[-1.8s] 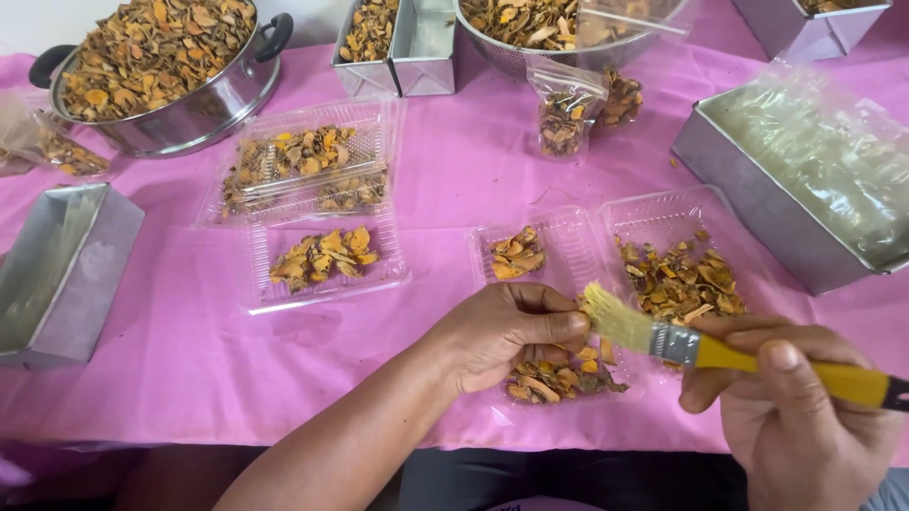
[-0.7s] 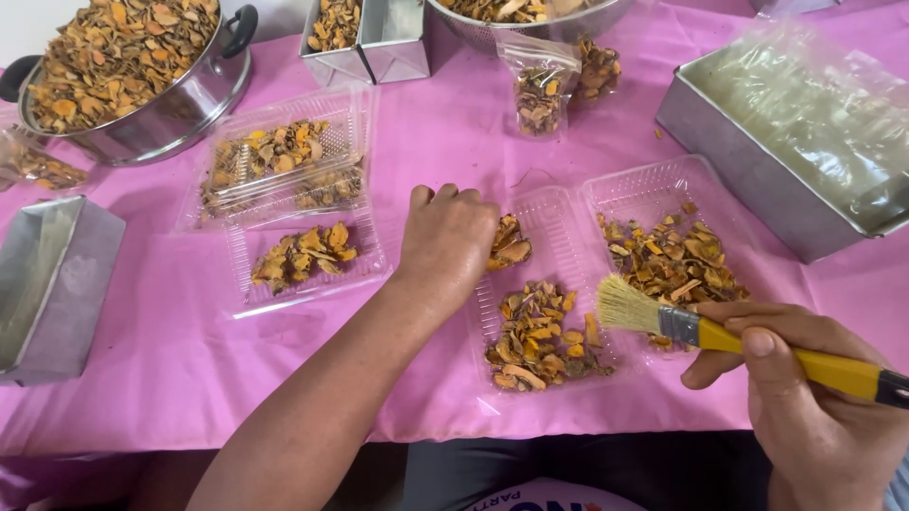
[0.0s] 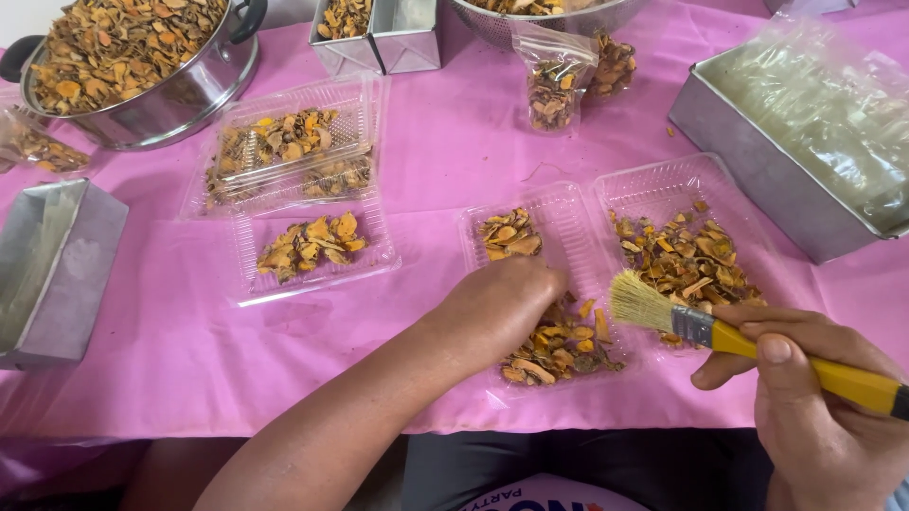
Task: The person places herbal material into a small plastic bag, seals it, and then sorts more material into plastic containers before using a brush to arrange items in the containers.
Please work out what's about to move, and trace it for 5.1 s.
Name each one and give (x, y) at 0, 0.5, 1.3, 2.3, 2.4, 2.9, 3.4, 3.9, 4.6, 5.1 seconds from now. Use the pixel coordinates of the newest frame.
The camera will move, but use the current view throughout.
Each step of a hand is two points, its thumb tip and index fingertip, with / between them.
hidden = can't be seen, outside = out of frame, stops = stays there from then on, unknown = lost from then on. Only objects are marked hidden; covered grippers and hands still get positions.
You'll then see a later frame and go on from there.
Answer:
yellow-handled paintbrush: (756, 348) (719, 362) (750, 316) (771, 338) (770, 339) (757, 342) (768, 349) (732, 369) (772, 331) (707, 324)
dark dried turmeric slice: hidden hidden hidden hidden hidden hidden hidden (582, 312) (581, 332) (563, 281)
left hand: (534, 307)/(539, 316) (563, 301)/(573, 288) (534, 258)/(542, 248) (567, 334)/(546, 339) (551, 338)/(553, 345) (570, 365)/(589, 369) (564, 340)/(556, 358) (576, 315)/(579, 318) (567, 331)/(582, 321) (552, 291)/(564, 274)
right hand: (771, 344)/(755, 332) (701, 346)/(681, 341) (770, 312)/(754, 305) (810, 337)/(778, 336) (812, 336)/(774, 340) (799, 337)/(755, 329) (810, 349)/(781, 348) (749, 367)/(719, 365) (808, 327)/(779, 331) (724, 309)/(697, 303)

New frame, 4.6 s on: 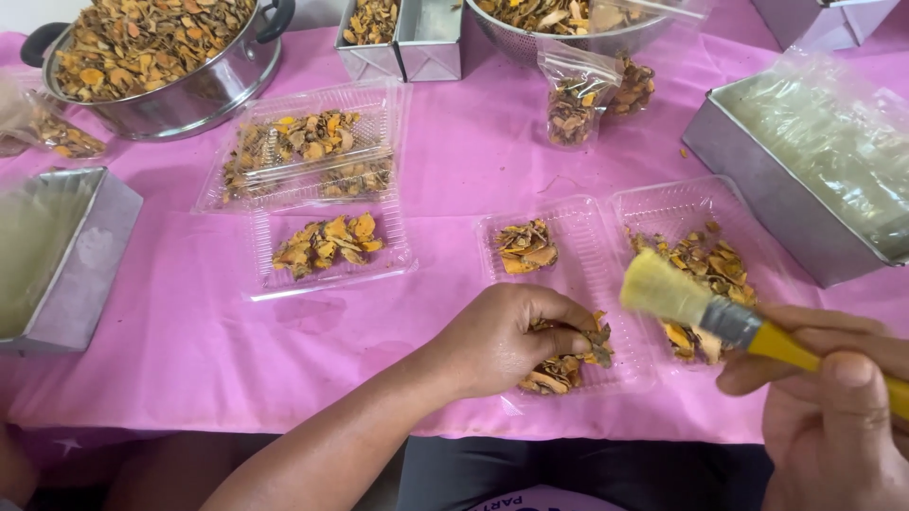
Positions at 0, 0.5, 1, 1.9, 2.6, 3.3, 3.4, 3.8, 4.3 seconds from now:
yellow-handled paintbrush: (791, 349) (728, 339) (807, 320) (803, 341) (723, 371) (761, 351) (746, 368) (758, 351) (782, 355)
dark dried turmeric slice: (598, 342) (584, 291) hidden hidden hidden hidden hidden hidden hidden
small orange turmeric slice: hidden hidden hidden hidden hidden (579, 301) (573, 302) (545, 219) hidden
left hand: (585, 341)/(599, 331) (573, 300)/(585, 285) (528, 228)/(530, 223) (531, 362)/(533, 368) (544, 320)/(595, 297) (577, 307)/(581, 275) (571, 304)/(582, 273) (537, 230)/(554, 209) (551, 276)/(554, 276)
right hand: (827, 347)/(797, 349) (744, 325)/(718, 318) (868, 319)/(825, 313) (860, 344)/(813, 326) (717, 355)/(699, 354) (772, 342)/(755, 315) (746, 359)/(719, 349) (768, 344)/(750, 328) (806, 346)/(784, 343)

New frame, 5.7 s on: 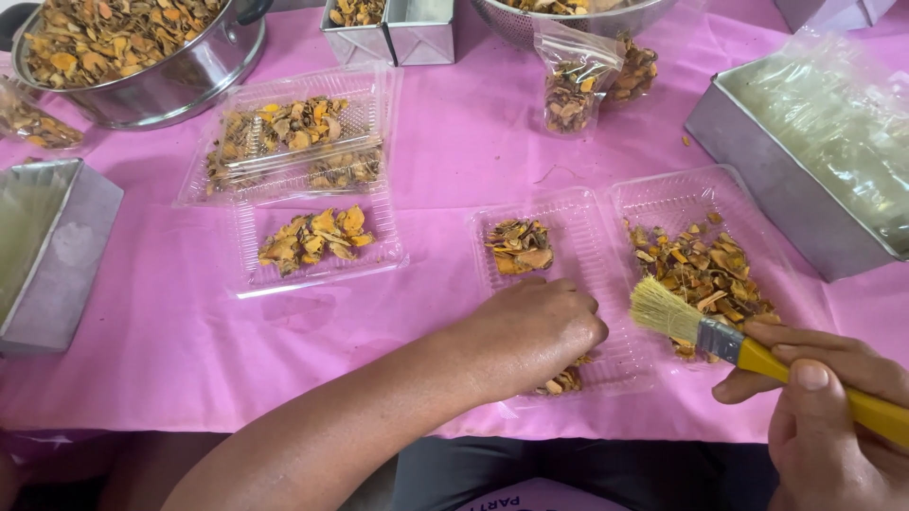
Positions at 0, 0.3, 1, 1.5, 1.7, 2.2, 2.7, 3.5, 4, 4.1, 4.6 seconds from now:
yellow-handled paintbrush: (777, 368) (791, 386) (744, 380) (789, 356) (791, 359) (781, 364) (733, 385) (701, 384) (700, 384) (703, 384) (726, 390)
thin dried turmeric slice: hidden (600, 321) (576, 300) (544, 235) (549, 214) hidden hidden hidden hidden hidden hidden
left hand: (549, 342)/(556, 356) (596, 328)/(606, 329) (581, 316)/(585, 297) (544, 241)/(559, 230) (545, 248)/(562, 215) (520, 263)/(535, 271) (509, 319)/(517, 324) (506, 330)/(519, 335) (503, 366)/(520, 376) (502, 367)/(519, 379) (512, 366)/(524, 382)
right hand: (808, 361)/(783, 357) (832, 376)/(771, 350) (756, 367)/(727, 354) (812, 338)/(792, 343) (806, 346)/(786, 344) (805, 350)/(785, 350) (715, 361)/(702, 357) (679, 365)/(666, 363) (681, 364)/(672, 362) (689, 365)/(678, 362) (715, 366)/(697, 375)

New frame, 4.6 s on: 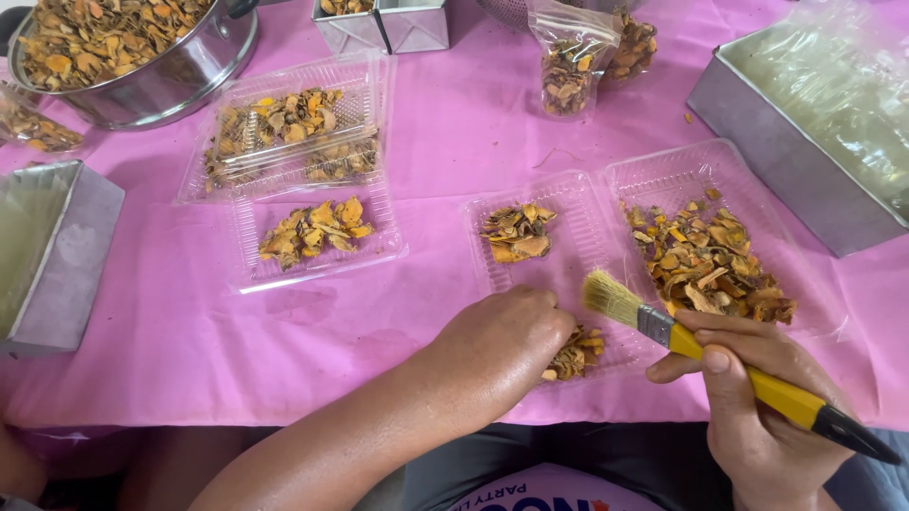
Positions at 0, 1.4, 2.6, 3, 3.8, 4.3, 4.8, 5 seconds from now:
yellow-handled paintbrush: (731, 366) (760, 404) (750, 379) (741, 381) (792, 332) (796, 339) (804, 346) (799, 346)
orange dried turmeric slice: hidden hidden (589, 267) (585, 265) (528, 200) (533, 200) stops
left hand: (515, 350)/(527, 366) (576, 324)/(601, 300) (584, 286)/(585, 254) (580, 277)/(579, 249) (505, 205)/(542, 182) (543, 262)/(555, 234) (565, 306)/(571, 317) (556, 324)/(570, 339)
right hand: (719, 342)/(702, 352) (750, 383)/(718, 357) (759, 366)/(731, 350) (744, 367)/(707, 341) (823, 323)/(802, 316) (824, 330)/(806, 324) (837, 338)/(812, 332) (831, 336)/(810, 330)

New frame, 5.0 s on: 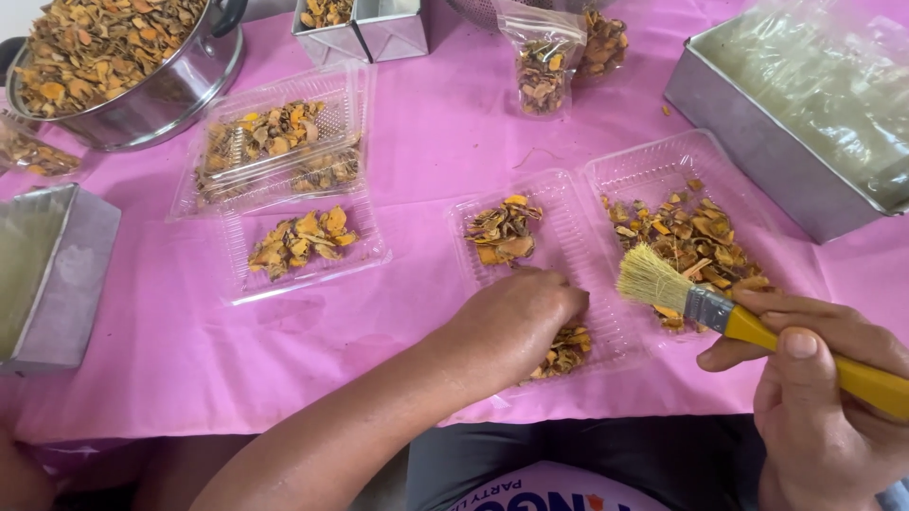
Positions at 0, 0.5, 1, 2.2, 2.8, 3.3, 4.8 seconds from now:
yellow-handled paintbrush: (770, 338) (746, 342) (748, 350) (771, 352) (732, 349) (719, 330) (752, 343)
long dried turmeric slice: hidden hidden hidden (571, 290) (558, 280) (554, 274) (551, 207)
left hand: (537, 324)/(551, 338) (556, 358)/(545, 372) (530, 360)/(536, 375) (568, 295)/(568, 281) (554, 287)/(555, 270) (551, 286)/(548, 272) (499, 251)/(521, 231)
right hand: (800, 327)/(781, 322) (739, 315)/(733, 319) (739, 323)/(731, 328) (792, 343)/(771, 348) (767, 333)/(737, 328) (765, 331)/(724, 327) (780, 334)/(757, 333)

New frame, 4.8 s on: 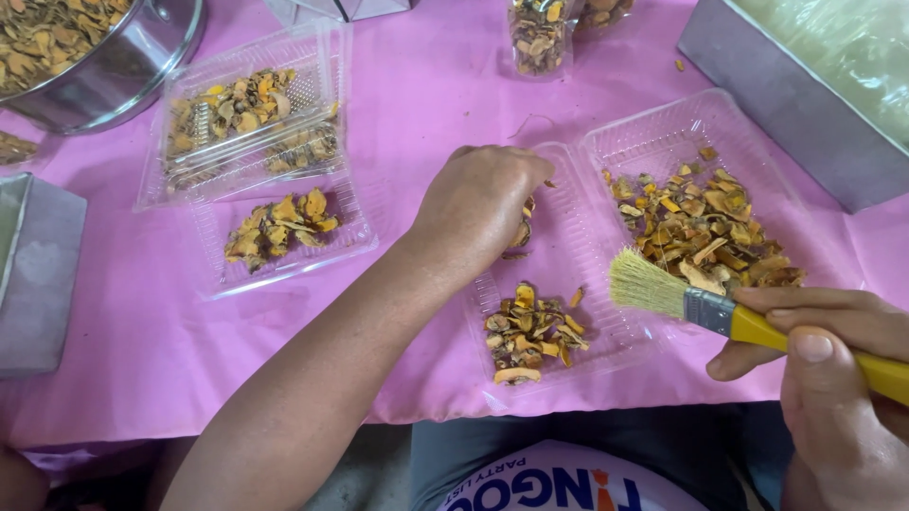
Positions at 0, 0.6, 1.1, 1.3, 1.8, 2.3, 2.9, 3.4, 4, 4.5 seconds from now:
yellow-handled paintbrush: (774, 334) (762, 332) (756, 330) (744, 336) (742, 337) (758, 341) (776, 355) (752, 348) (782, 327) (751, 373)
oval orange turmeric slice: hidden hidden hidden hidden hidden hidden (566, 290) (569, 291) (570, 290) (566, 267)
left hand: (492, 230)/(515, 208) (506, 222)/(529, 196) (517, 332)/(535, 332) (509, 338)/(521, 348) (518, 332)/(542, 332) (513, 335)/(518, 348) (559, 303)/(565, 262) (565, 311)/(572, 271) (560, 306)/(571, 265) (554, 283)/(561, 245)
right hand: (809, 326)/(780, 321) (794, 327)/(768, 318) (797, 329)/(769, 313) (772, 330)/(750, 318) (765, 327)/(745, 315) (790, 338)/(763, 326) (822, 349)/(777, 336) (792, 334)/(751, 325) (826, 329)/(774, 318) (767, 353)/(729, 344)

